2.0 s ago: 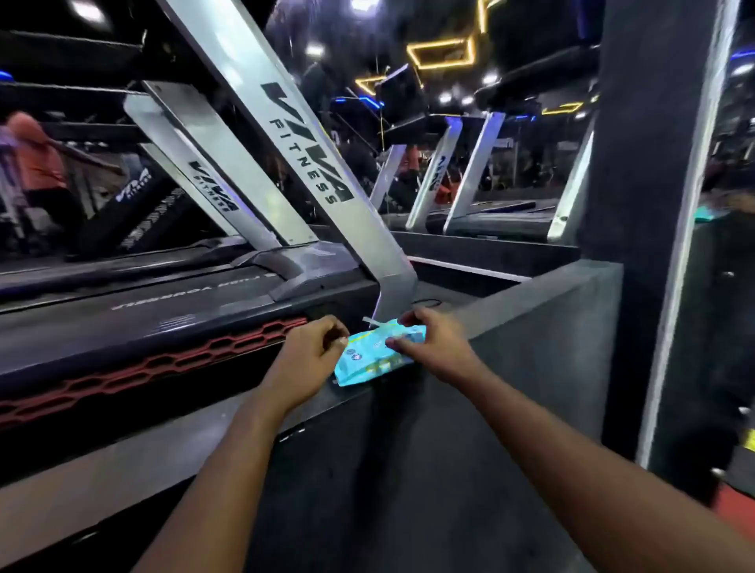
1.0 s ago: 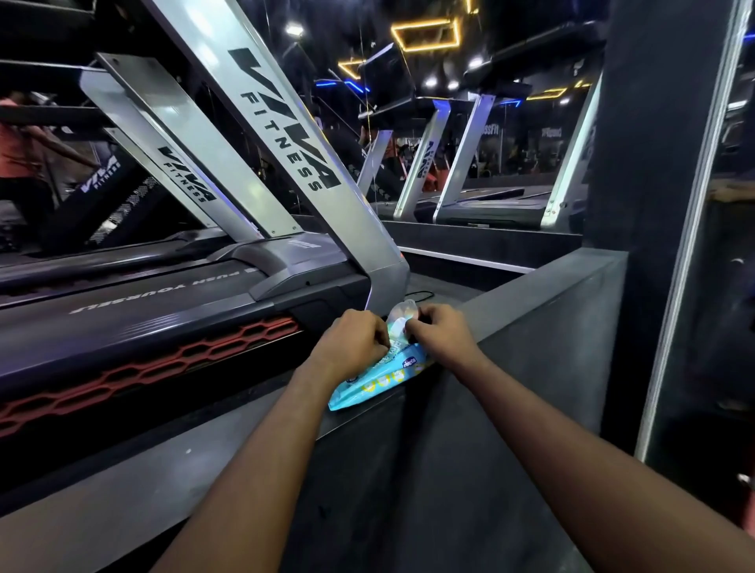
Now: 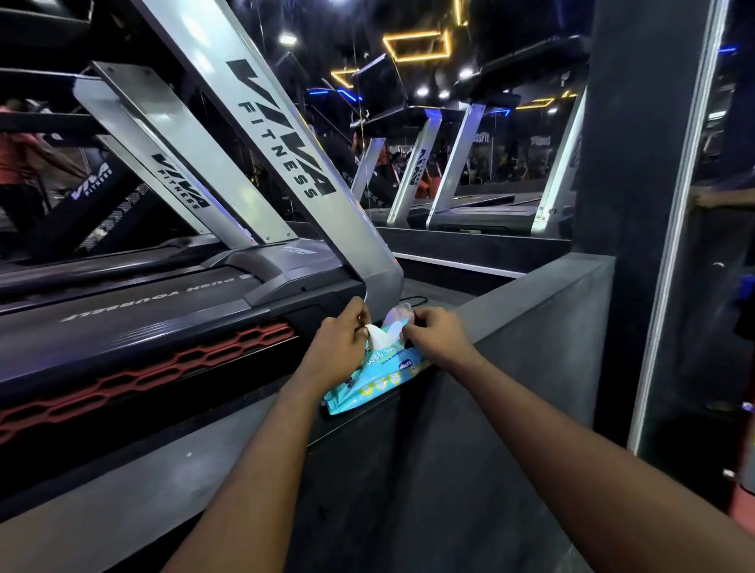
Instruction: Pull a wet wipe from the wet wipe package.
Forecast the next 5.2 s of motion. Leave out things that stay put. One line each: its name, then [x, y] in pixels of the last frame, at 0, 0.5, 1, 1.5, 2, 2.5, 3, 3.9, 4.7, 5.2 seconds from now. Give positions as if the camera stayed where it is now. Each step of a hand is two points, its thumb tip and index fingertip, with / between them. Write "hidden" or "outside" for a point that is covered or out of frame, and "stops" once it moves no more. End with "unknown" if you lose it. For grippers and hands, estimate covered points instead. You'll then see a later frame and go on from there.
turquoise wet wipe package: [375, 377] [377, 373] [370, 371] [358, 376] stops
white wet wipe: [381, 337] [368, 324] [337, 297] [348, 304] [356, 320] [348, 319] [358, 330] [235, 405] [256, 359] [248, 370]
white wet wipe: hidden hidden hidden hidden hidden hidden hidden [347, 387] [354, 401] [355, 394]
left hand: [358, 332]/[365, 326] [359, 314]/[352, 320] [303, 284]/[302, 288] [325, 269]/[320, 279] [342, 273]/[334, 280] [337, 293]/[335, 295] [320, 313]/[319, 316] [222, 354]/[249, 352] [239, 310]/[238, 336] [245, 317]/[228, 328]
right hand: [406, 332]/[409, 339] [408, 331]/[410, 338] [401, 333]/[406, 338] [345, 293]/[363, 306] [339, 292]/[350, 299] [345, 292]/[342, 299] [376, 303]/[374, 314] [356, 341]/[328, 340] [296, 328]/[333, 355] [304, 337]/[318, 344]

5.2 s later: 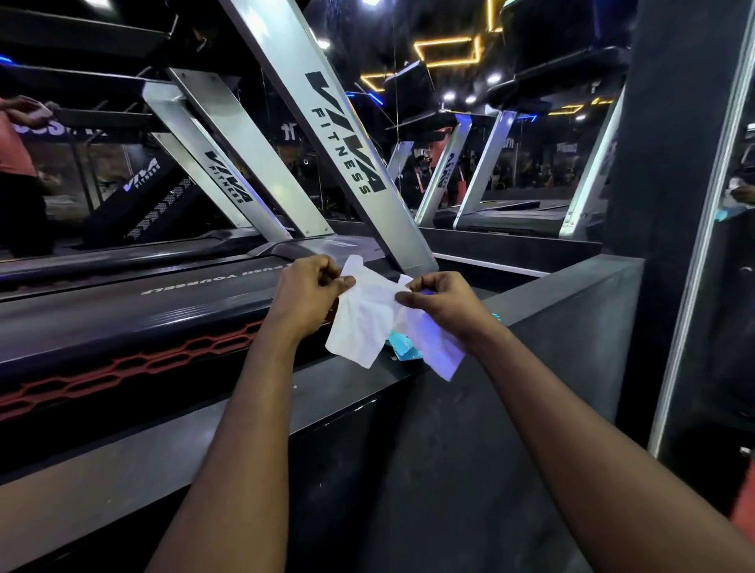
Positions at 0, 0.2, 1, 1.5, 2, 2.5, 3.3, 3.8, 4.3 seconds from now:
turquoise wet wipe package: [409, 344] [409, 344] [409, 344] [409, 344] [409, 344] [409, 344] [409, 344] [430, 332] [441, 335]
white wet wipe: [363, 313] [361, 307] [363, 346] stops
white wet wipe: [434, 341] [435, 343] [429, 323] [419, 295] [416, 283] [417, 307] [412, 277] [416, 303] [440, 314]
left hand: [351, 278]/[340, 285] [332, 278]/[323, 297] [348, 326]/[348, 338] [400, 296]/[391, 274] [382, 282]/[387, 260] [401, 289]/[397, 278] [408, 270]/[404, 246] [410, 289]/[403, 272] [440, 312]/[436, 306]
right hand: [394, 297]/[406, 302] [394, 298]/[411, 311] [425, 300]/[422, 264] [421, 281]/[424, 259] [443, 275]/[441, 272] [424, 283]/[424, 277] [453, 285]/[443, 257] [447, 302]/[452, 310] [465, 306]/[461, 311]

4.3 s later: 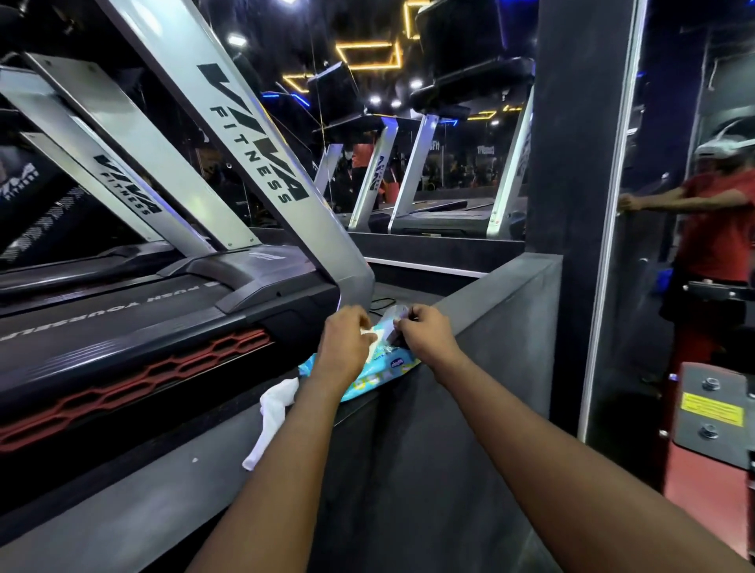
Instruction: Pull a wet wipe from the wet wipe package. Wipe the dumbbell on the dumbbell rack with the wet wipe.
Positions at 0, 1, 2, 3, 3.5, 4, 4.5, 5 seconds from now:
turquoise wet wipe package: [375, 365] [379, 368] [376, 370] [362, 369] [355, 387] stops
white wet wipe: [271, 419] [271, 419] [271, 419] [264, 442] [300, 363] [370, 374] [455, 397] [529, 386]
left hand: [372, 337]/[368, 331] [376, 346]/[363, 338] [373, 347]/[377, 345] [302, 411]/[278, 400] [282, 297]/[302, 287] [350, 328]/[330, 287] [424, 356]/[411, 334] [479, 366]/[476, 343]
right hand: [399, 327]/[396, 334] [401, 326]/[403, 330] [403, 321]/[401, 324] [361, 349]/[373, 362] [319, 338]/[321, 330] [387, 314]/[380, 327] [459, 369]/[465, 345] [529, 365]/[548, 311]

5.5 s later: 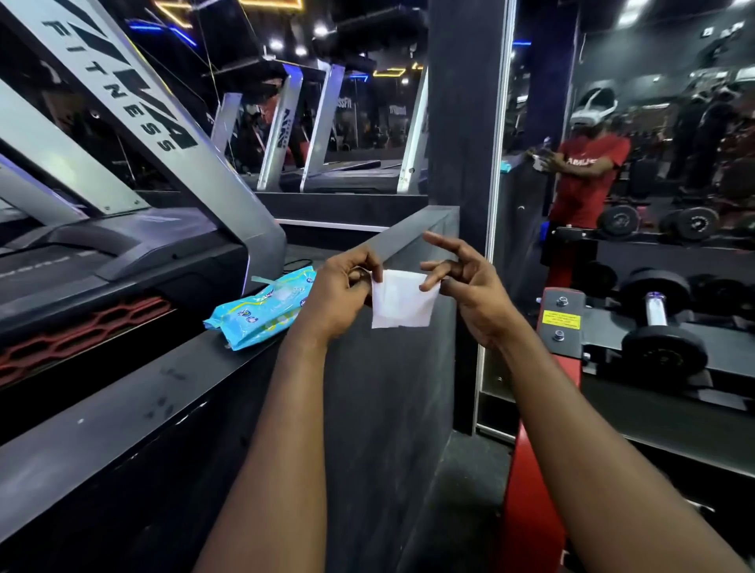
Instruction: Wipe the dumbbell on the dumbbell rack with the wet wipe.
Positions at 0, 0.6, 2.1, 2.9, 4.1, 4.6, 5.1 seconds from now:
white wet wipe: [402, 299] [393, 323] [402, 337] [611, 390] [676, 336] stops
left hand: [358, 285]/[379, 281] [370, 302]/[383, 287] [384, 327]/[378, 311] [555, 367]/[552, 365] [651, 319]/[654, 319] [647, 327]/[650, 329] [649, 324]/[653, 329]
right hand: [428, 286]/[425, 240] [406, 318]/[396, 307] [405, 334]/[410, 333] [616, 390]/[608, 381] [690, 333]/[679, 330] [676, 334]/[677, 341] [689, 332]/[672, 332]

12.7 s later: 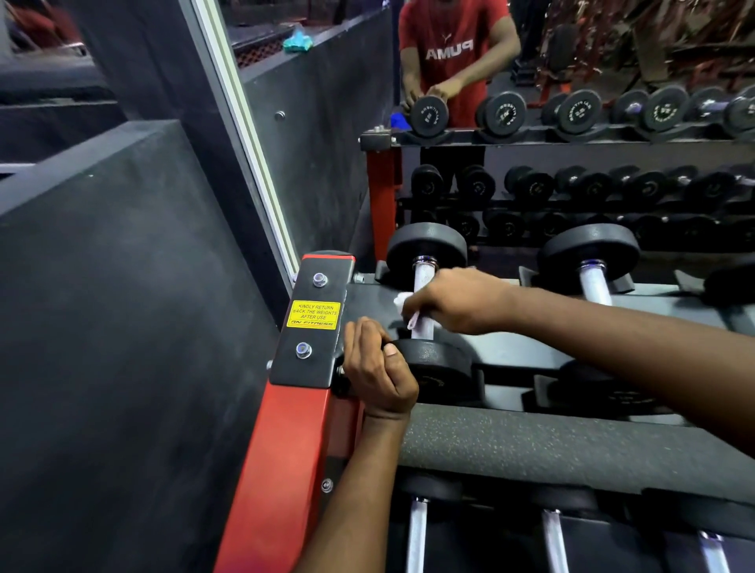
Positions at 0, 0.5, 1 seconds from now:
white wet wipe: [407, 307] [410, 313] [435, 310]
right hand: [422, 312]/[405, 317] [446, 335]/[403, 332] [468, 326]/[423, 312]

